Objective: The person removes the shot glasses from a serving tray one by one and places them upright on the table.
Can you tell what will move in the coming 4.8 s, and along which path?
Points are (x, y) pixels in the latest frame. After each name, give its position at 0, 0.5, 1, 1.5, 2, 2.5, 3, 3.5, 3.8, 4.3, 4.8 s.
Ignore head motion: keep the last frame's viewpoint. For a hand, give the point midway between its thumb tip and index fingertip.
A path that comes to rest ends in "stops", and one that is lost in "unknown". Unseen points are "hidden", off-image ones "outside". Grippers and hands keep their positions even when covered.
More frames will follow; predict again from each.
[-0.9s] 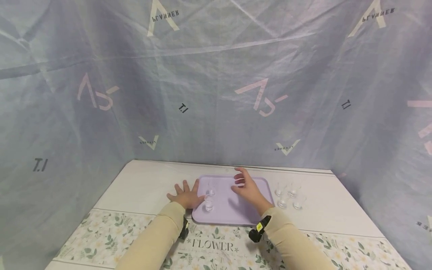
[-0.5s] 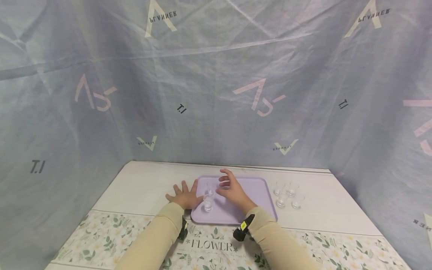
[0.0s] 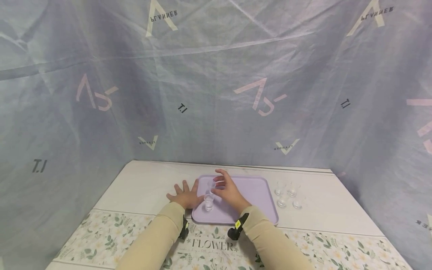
clear shot glass: (210, 188) (210, 188) (214, 188) (229, 189) (251, 192) (274, 199) (288, 208) (288, 215) stops
right hand: (214, 181) (214, 180) (217, 178) (228, 178) (252, 182) (273, 188) (288, 198) (288, 204) (287, 205) (287, 203) (265, 188)

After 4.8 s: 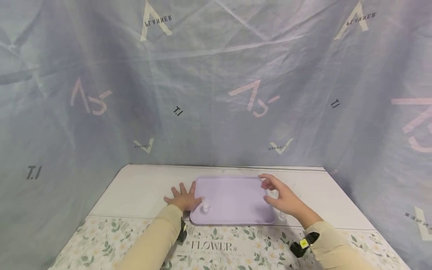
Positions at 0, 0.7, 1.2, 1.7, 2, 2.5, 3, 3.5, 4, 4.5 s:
clear shot glass: (206, 205) (206, 205) (207, 205) (212, 204) (222, 201) (241, 198) (263, 196) (285, 195) (299, 201) (302, 210)
right hand: (261, 187) (207, 195) (205, 197) (210, 194) (220, 191) (239, 189) (260, 186) (284, 183) (298, 188) (302, 199)

